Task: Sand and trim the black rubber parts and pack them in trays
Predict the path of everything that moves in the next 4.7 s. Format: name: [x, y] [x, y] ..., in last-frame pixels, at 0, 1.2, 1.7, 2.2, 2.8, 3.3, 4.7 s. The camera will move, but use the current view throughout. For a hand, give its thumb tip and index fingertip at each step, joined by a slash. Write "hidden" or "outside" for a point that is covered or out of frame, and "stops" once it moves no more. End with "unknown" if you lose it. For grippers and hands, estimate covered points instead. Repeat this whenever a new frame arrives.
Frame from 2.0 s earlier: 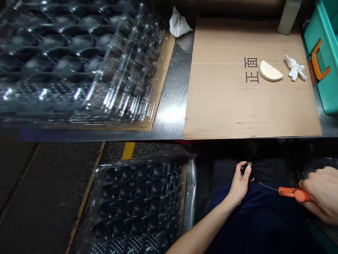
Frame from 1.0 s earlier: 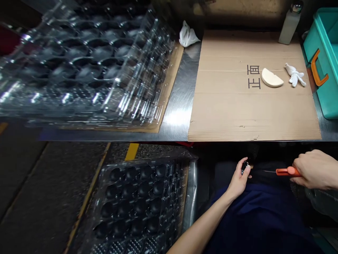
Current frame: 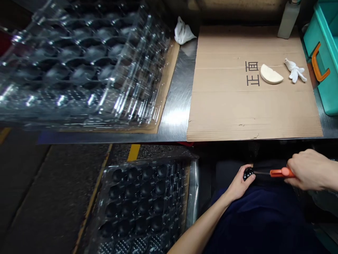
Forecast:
orange air blow gun: [285, 172] outside hidden hidden hidden hidden hidden
round black rubber part: [248, 174] [246, 174] [233, 172] [234, 171] [235, 170] [231, 170] [94, 252]
left hand: [255, 175]/[253, 167] [246, 165]/[251, 165] [227, 162]/[238, 162] [234, 170]/[227, 152] [241, 174]/[230, 153] [238, 175]/[226, 156] [108, 240]/outside
right hand: [285, 182]/[300, 180] outside unknown

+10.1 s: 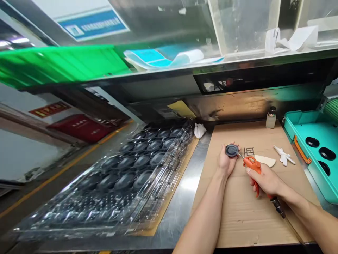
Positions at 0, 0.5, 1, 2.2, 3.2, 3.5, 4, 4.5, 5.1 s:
orange air blow gun: [254, 168] [259, 168] [271, 156] outside hidden hidden hidden hidden hidden
round black rubber part: [232, 150] [232, 151] [232, 152] [249, 157] [246, 155] [253, 164] [256, 169] stops
white cloth-wrapped trimming tool: [284, 156] [284, 156] [284, 156] [284, 156] [281, 147] [259, 158] stops
left hand: [224, 144]/[233, 143] [225, 142]/[233, 143] [227, 146]/[236, 144] [243, 149]/[254, 152] [239, 146]/[252, 151] [250, 150]/[260, 160] [258, 153]/[262, 169] [260, 156]/[262, 171] [260, 157]/[262, 171]
right hand: [245, 171]/[250, 177] [249, 171]/[255, 174] [261, 158]/[261, 162] outside [275, 149]/[276, 147] [260, 157]/[257, 158] [261, 162]/[261, 168] [261, 164]/[264, 170] [261, 165]/[262, 170]

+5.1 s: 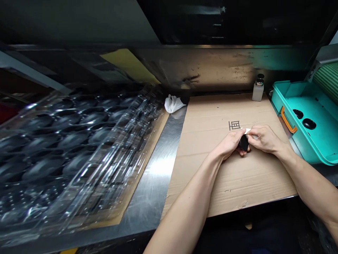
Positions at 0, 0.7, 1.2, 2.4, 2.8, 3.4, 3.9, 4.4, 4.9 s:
round black rubber part: [243, 143] [244, 144] [230, 133] [244, 140] [243, 140] [233, 130] [230, 134] [233, 132] [237, 134]
cream half-round sanding sponge: [252, 135] [252, 135] [252, 135] hidden hidden [249, 136] [235, 130] [240, 124] [243, 122]
white cloth-wrapped trimming tool: [248, 132] [249, 133] [257, 128] [245, 132] [247, 131] [262, 135] [273, 137] stops
left hand: [248, 129]/[250, 144] [247, 129]/[250, 144] [228, 128]/[242, 130] [242, 124]/[249, 139] [242, 124]/[250, 138] [226, 122]/[236, 120] [229, 124]/[238, 122] [230, 125]/[237, 123] [234, 125]/[240, 124]
right hand: [249, 137]/[249, 143] [249, 138]/[249, 143] [254, 126]/[252, 129] [246, 134]/[243, 135] [247, 134]/[246, 138] [248, 136]/[245, 128] [232, 137]/[229, 129] [236, 133]/[233, 126] [240, 131]/[240, 128]

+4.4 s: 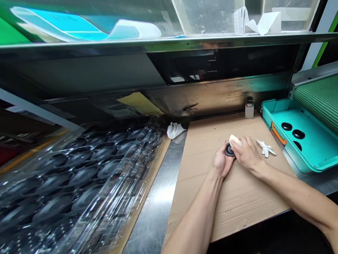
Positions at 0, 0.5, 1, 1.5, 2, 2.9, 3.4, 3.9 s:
round black rubber part: [230, 150] [234, 151] [229, 149] [232, 149] [216, 151] hidden hidden hidden
round black rubber part: hidden hidden hidden hidden hidden outside [333, 104] [249, 129]
cream half-round sanding sponge: [235, 141] [238, 139] [242, 141] [245, 144] [245, 145] [241, 144] hidden hidden
left hand: [226, 143]/[232, 141] [229, 143]/[235, 141] [224, 140]/[229, 139] [247, 152]/[220, 133] [222, 144]/[214, 138] unknown
right hand: [232, 150]/[229, 144] [236, 147]/[236, 145] [241, 143]/[241, 137] [243, 146]/[242, 140] [242, 146]/[242, 141] [240, 148]/[241, 145] unknown

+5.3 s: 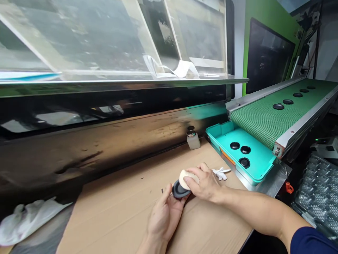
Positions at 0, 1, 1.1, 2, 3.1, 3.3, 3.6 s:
round black rubber part: [181, 190] [172, 193] [174, 192] [185, 184] stops
cream half-round sanding sponge: [188, 179] [178, 188] [181, 184] [187, 173] [184, 191] [190, 192] [188, 182]
left hand: [174, 182]/[183, 180] [172, 186]/[179, 174] [172, 186]/[179, 175] [172, 184]/[178, 179] [170, 180]/[182, 176] [170, 181]/[182, 179] [171, 182]/[182, 180]
right hand: [185, 179]/[185, 170] [174, 198]/[175, 185] [176, 196]/[176, 184] [184, 190]/[182, 180] [182, 189]/[175, 186] [187, 190]/[180, 189] [188, 182]/[183, 177]

